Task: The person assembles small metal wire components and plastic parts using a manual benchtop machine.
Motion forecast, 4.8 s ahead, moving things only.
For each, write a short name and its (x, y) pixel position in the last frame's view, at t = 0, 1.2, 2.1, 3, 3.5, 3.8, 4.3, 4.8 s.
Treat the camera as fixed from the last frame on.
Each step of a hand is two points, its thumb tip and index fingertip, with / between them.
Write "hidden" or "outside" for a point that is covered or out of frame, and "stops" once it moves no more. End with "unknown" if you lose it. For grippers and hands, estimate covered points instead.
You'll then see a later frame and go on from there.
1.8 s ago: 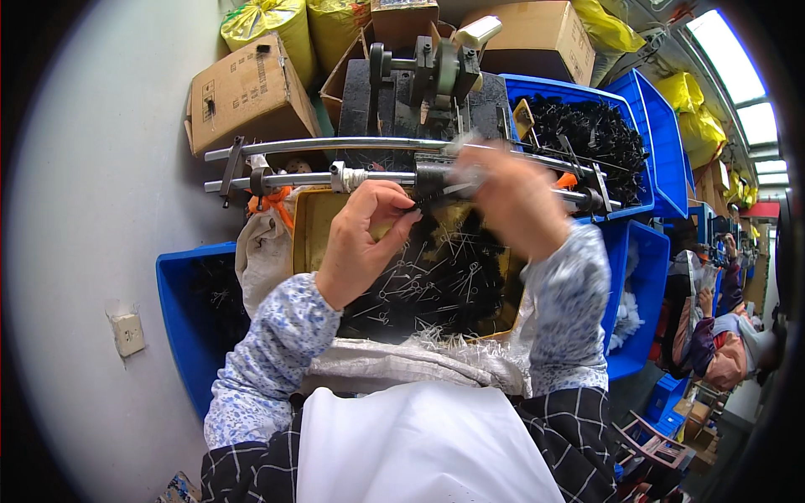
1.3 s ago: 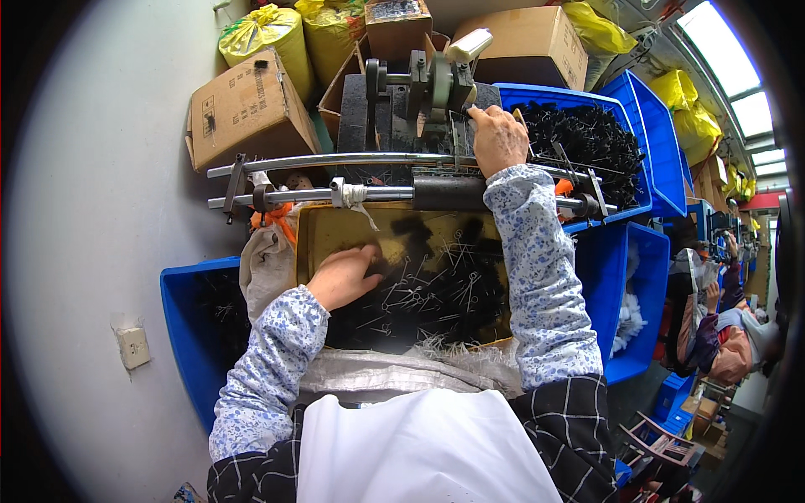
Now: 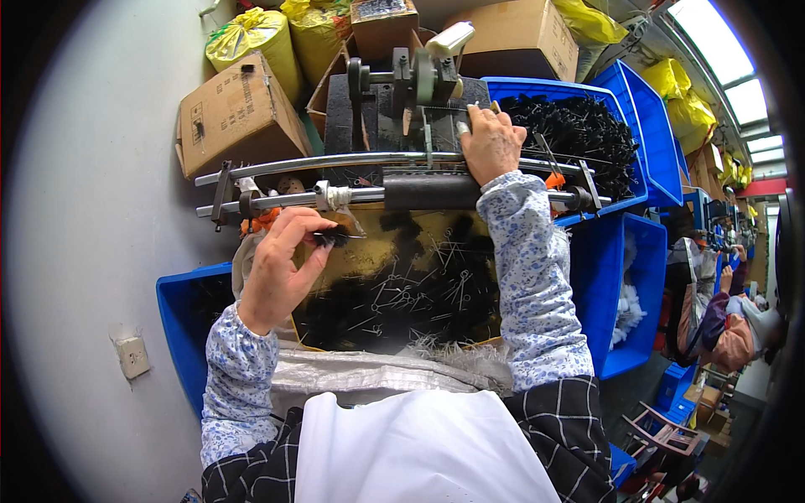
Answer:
black bristle wire brush: (333, 235) (452, 107) hidden hidden hidden hidden hidden hidden
black bristle wire brush: hidden (352, 288) (338, 265) (386, 231) (425, 143) (447, 107) stops
left hand: (324, 247)/(329, 227) (354, 303)/(358, 275) (347, 279)/(346, 258) (363, 246)/(366, 228) (371, 250)/(373, 226) (388, 256)/(390, 235) (389, 257)/(398, 226) (384, 252)/(388, 226)
right hand: (465, 130)/(472, 111) (468, 123)/(463, 111) (450, 126)/(460, 110) (566, 105)/(564, 96) (453, 158)/(434, 140) (463, 117)/(456, 103) (462, 116)/(454, 101) (465, 115)/(451, 98)

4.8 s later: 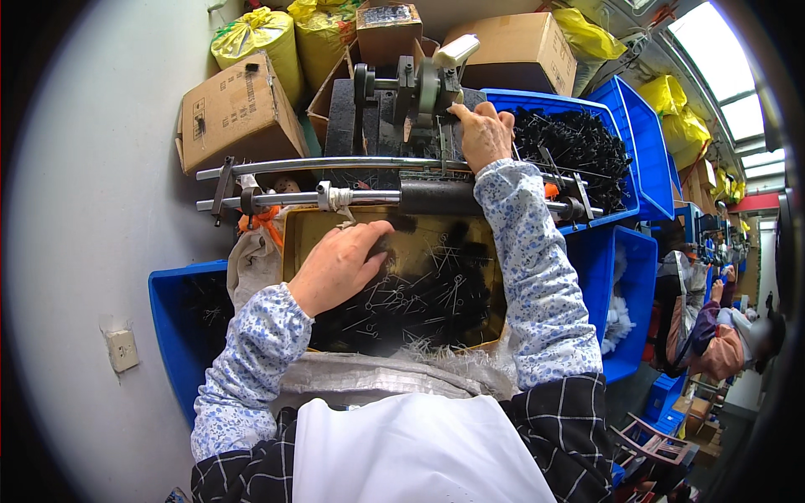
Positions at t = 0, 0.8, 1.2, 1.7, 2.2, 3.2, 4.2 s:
sliding machine carriage with black grip: (443, 197) (419, 197) (455, 197) (439, 198) (439, 198) (409, 201) (436, 198)
black bristle wire brush: (379, 245) (331, 219) (383, 219) (431, 158) (450, 123) hidden hidden
black bristle wire brush: hidden (378, 260) (378, 260) (378, 260) (383, 266) (335, 231) (437, 145)
left hand: (382, 254)/(387, 229) (331, 230)/(334, 205) (367, 224)/(361, 210) (385, 223)/(381, 210) (378, 278)/(386, 256) (338, 244)/(339, 223) (395, 233)/(396, 206)
right hand: (466, 126)/(453, 108) (455, 139)/(464, 123) (501, 125)/(492, 119) (452, 173)/(444, 159) (463, 131)/(458, 121) (446, 140)/(454, 126) (466, 159)/(457, 142)

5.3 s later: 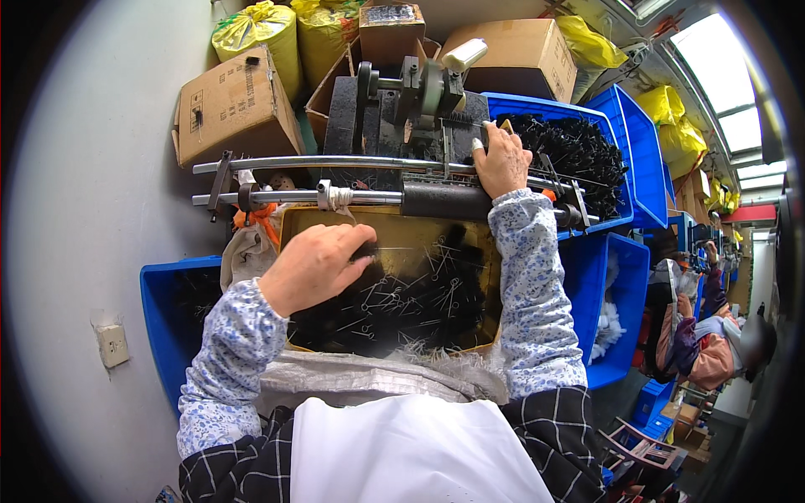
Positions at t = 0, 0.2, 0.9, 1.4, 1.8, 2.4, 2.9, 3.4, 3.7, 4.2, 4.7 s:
sliding machine carriage with black grip: (447, 201) (418, 199) (461, 195) (452, 198) (452, 198) (452, 198) (451, 199) (408, 200) (456, 193) (472, 199) (472, 199)
black bristle wire brush: (364, 249) (353, 242) (388, 226) (419, 204) (461, 122) (458, 121) hidden hidden hidden hidden hidden
black bristle wire brush: hidden hidden hidden hidden (371, 273) (361, 253) (340, 240) (337, 230) (351, 222) (456, 205) (459, 123)
left hand: (366, 261)/(368, 236) (364, 259)/(363, 230) (379, 227)/(376, 209) (403, 213)/(391, 203) (366, 286)/(372, 264) (357, 266)/(364, 244) (343, 257)/(344, 237) (330, 241)/(336, 227) (338, 231)/(342, 213) (450, 227)/(451, 209) (450, 337)/(461, 327)
right hand: (478, 143)/(490, 123) (455, 138)/(463, 123) (505, 122)/(503, 116) (424, 218)/(423, 194) (475, 131)/(472, 121) (474, 130)/(468, 116) (481, 143)/(493, 125) (447, 138)/(458, 122) (493, 126)/(494, 123) (483, 208)/(478, 187) (472, 131)/(471, 121)

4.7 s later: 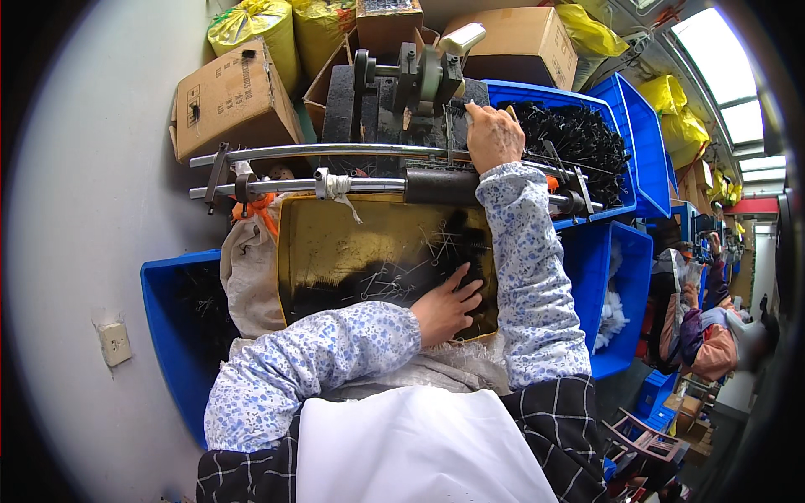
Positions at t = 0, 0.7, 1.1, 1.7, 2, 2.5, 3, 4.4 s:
sliding machine carriage with black grip: (445, 186) (449, 186) (395, 185) (458, 187) (449, 187) stops
black bristle wire brush: hidden hidden hidden (386, 254) (404, 205) (467, 113) (460, 112) hidden
black bristle wire brush: hidden hidden hidden hidden hidden hidden (355, 266) (401, 243)
left hand: (452, 326)/(463, 317) (383, 301)/(401, 291) (375, 289)/(388, 279) (369, 271)/(386, 242) (394, 238)/(397, 224) (362, 284)/(367, 255) (357, 274)/(366, 251) (394, 252)/(399, 229)
right hand: (471, 117)/(469, 107) (482, 129)/(495, 109) (435, 122)/(445, 108) (506, 119)/(498, 113) (448, 190)/(451, 164) (486, 122)/(480, 110) (481, 121)/(472, 109) (498, 110)/(499, 103)

